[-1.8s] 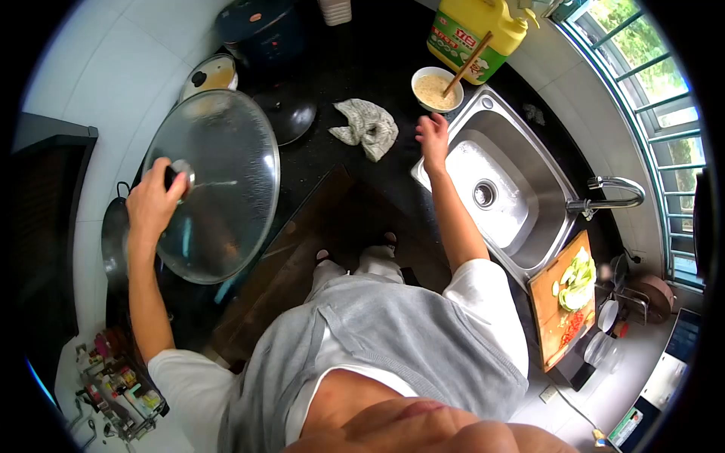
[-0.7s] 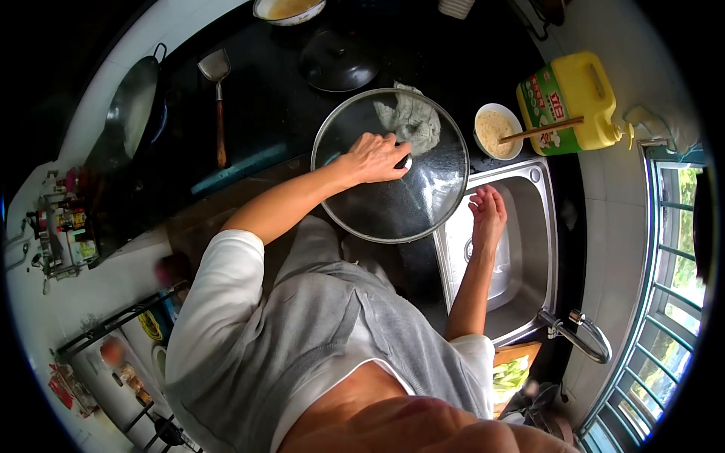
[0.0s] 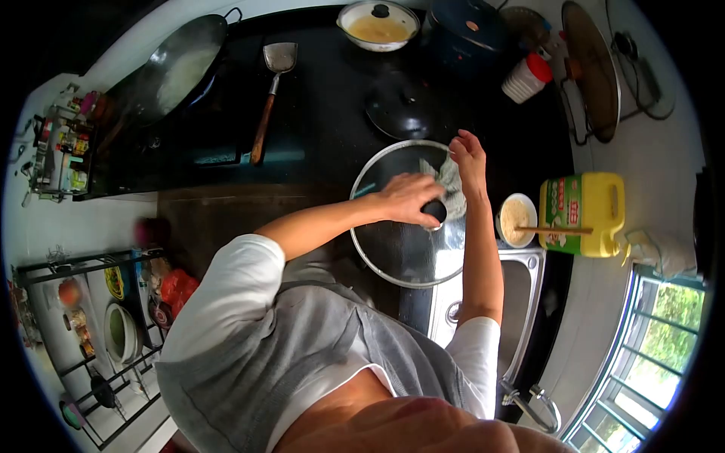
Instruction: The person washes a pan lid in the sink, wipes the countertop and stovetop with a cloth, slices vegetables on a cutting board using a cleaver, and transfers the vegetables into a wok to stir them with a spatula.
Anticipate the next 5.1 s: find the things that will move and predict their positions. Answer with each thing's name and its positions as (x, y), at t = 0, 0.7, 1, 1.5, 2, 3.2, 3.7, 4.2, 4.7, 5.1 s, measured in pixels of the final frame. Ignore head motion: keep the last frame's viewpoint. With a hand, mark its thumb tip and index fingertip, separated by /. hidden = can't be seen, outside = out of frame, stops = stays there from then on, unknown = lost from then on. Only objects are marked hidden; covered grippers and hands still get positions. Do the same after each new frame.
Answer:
small black lidded pot: (401, 108) (399, 97) (390, 87) (385, 81) stops
left hand: (432, 218)/(438, 185) (373, 92)/(365, 85) (366, 82)/(361, 77) (326, 87)/(328, 77) (433, 318)/(433, 315) (430, 446)/outside outside outside/(437, 451) (427, 451)/outside (426, 452)/outside
right hand: (456, 141)/(458, 133) (425, 94)/(434, 95) (417, 84)/(427, 85) (431, 142)/(447, 141) outside outside/(381, 450) outside outside (408, 452)/(410, 447) (413, 449)/(417, 443)

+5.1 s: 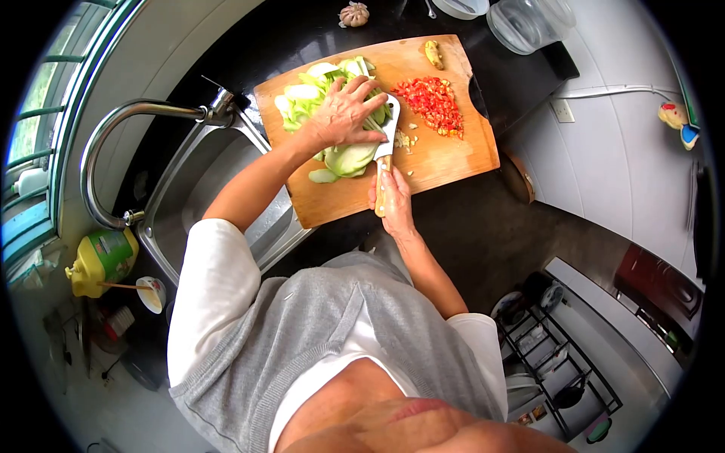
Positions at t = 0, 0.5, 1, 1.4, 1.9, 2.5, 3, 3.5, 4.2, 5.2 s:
cleaver with wooden handle: (386, 136) (386, 158) (401, 172) (404, 175) (359, 225) (253, 437) outside outside (213, 450) (374, 192)
bunch of green gourd slices: (356, 134) (366, 132) (393, 117) (383, 114) (314, 168) (221, 412) (252, 451) (274, 441) (276, 446) (276, 446)
left hand: (384, 138)/(386, 97) (400, 130)/(398, 105) (420, 132)/(417, 106) (417, 129)/(409, 105) (342, 170)/(318, 156) (221, 413)/(212, 418) outside (263, 452)/(265, 452) (234, 452)/outside (364, 166)/(332, 139)
right hand: (388, 172)/(378, 169) (390, 174)/(381, 172) (410, 183)/(398, 179) (417, 183)/(404, 183) (375, 220)/(367, 224) (250, 421)/(256, 419) outside outside (224, 431)/(222, 425) (389, 215)/(383, 217)

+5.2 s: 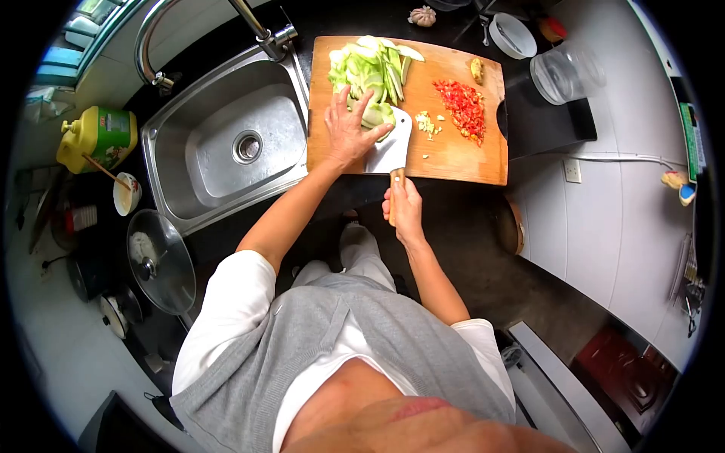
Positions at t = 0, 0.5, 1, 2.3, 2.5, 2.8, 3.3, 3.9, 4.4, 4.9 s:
cleaver with wooden handle: (393, 151) (384, 173) (379, 156) (147, 359) (161, 416) (179, 428) (137, 387) (402, 126) (418, 100) (389, 99)
bunch of green gourd slices: (377, 116) (375, 133) (367, 121) (119, 359) (153, 421) (178, 429) hidden hidden hidden hidden
left hand: (390, 129)/(373, 94) (395, 158)/(390, 131) (386, 146)/(376, 103) (129, 353)/(115, 360) (151, 409)/(149, 417) (172, 419)/(174, 421) (133, 431)/(128, 429) (322, 128)/(318, 96) (402, 82)/(388, 49) (400, 80)/(393, 55)
right hand: (398, 182)/(390, 184) (388, 197)/(380, 198) (381, 185)/(374, 187) (155, 365)/(159, 360) (165, 413)/(169, 412) (175, 423)/(179, 422) (145, 385)/(149, 381) (402, 163)/(393, 168) (415, 134)/(408, 137) (389, 118)/(383, 121)

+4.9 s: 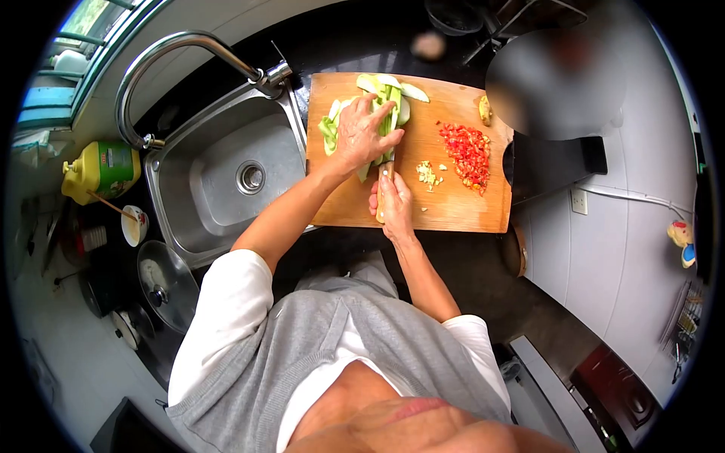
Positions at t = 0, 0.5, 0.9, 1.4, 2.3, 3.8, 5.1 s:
cleaver with wooden handle: (387, 155) (399, 188) (391, 196) (354, 221) (179, 431) (132, 350) (389, 129)
bunch of green gourd slices: (381, 125) (398, 136) (386, 148) (336, 162) (178, 431) hidden hidden
bunch of green gourd slices: hidden (335, 124) (335, 124) (335, 124) (335, 124) (335, 124) (352, 134)
left hand: (399, 133)/(393, 103) (411, 160)/(408, 129) (402, 166)/(397, 137) (357, 183)/(342, 153) (169, 426)/(168, 427) (136, 379)/(132, 372) (347, 109)/(343, 83)
right hand: (387, 177)/(380, 179) (398, 203)/(391, 206) (392, 213)/(387, 215) (355, 237)/(352, 238) (180, 431)/(183, 429) (157, 359)/(159, 351) (411, 173)/(410, 157)

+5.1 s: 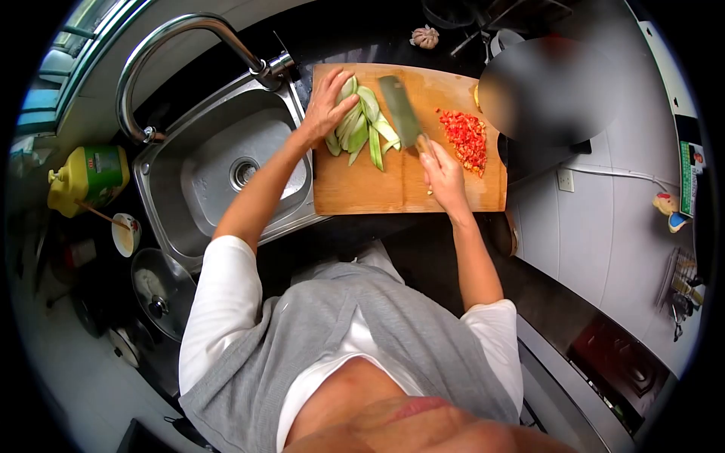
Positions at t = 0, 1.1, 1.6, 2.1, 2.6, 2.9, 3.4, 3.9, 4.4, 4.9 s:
cleaver with wooden handle: (401, 116) (375, 151) (330, 180) (164, 406) (197, 449) (193, 448) (191, 446) (196, 450) (148, 399) (376, 97)
bunch of green gourd slices: (358, 122) (361, 124) (277, 184) outside outside outside hidden hidden hidden hidden
left hand: (357, 97)/(350, 72) (380, 136)/(370, 112) (329, 166)/(301, 135) (152, 402)/(146, 406) (192, 446)/(195, 443) (191, 442)/(191, 442) (203, 446)/(199, 446) (207, 446)/(195, 441) (157, 420)/(154, 419) (324, 234)/(324, 222)
right hand: (424, 156)/(421, 142) (375, 179)/(367, 179) (341, 220)/(332, 219) (173, 407)/(177, 405) (198, 447)/(201, 445) (196, 446)/(199, 443) (189, 442)/(193, 439) (190, 444)/(195, 443) (169, 402)/(168, 395) (393, 132)/(397, 112)

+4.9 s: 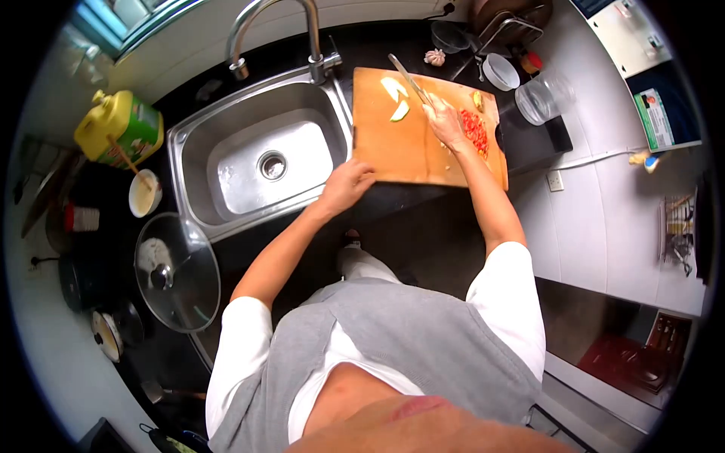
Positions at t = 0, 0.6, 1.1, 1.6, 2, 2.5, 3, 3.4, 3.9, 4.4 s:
cleaver with wooden handle: (410, 82) (431, 110) (418, 145) (387, 116) (333, 132) (288, 163) (226, 224) (206, 208) (254, 143) (270, 132)
few green gourd slices: (395, 97) (395, 97) (402, 102) (383, 94) (309, 104) (148, 383) hidden hidden hidden hidden
left hand: (368, 180)/(368, 172) (375, 104)/(373, 95) (398, 140)/(399, 105) (391, 106)/(380, 88) (292, 112)/(305, 105) (143, 364)/(141, 350) (159, 452)/outside (213, 261)/(222, 247) (265, 166)/(269, 164) (275, 142)/(280, 143)
right hand: (422, 106)/(424, 95) (450, 135)/(444, 135) (424, 175)/(416, 174) (385, 142)/(381, 142) (374, 165)/(370, 149) (316, 171)/(315, 175) (240, 224)/(242, 226) (224, 226)/(221, 230) (323, 43)/(330, 47) (335, 46)/(331, 52)

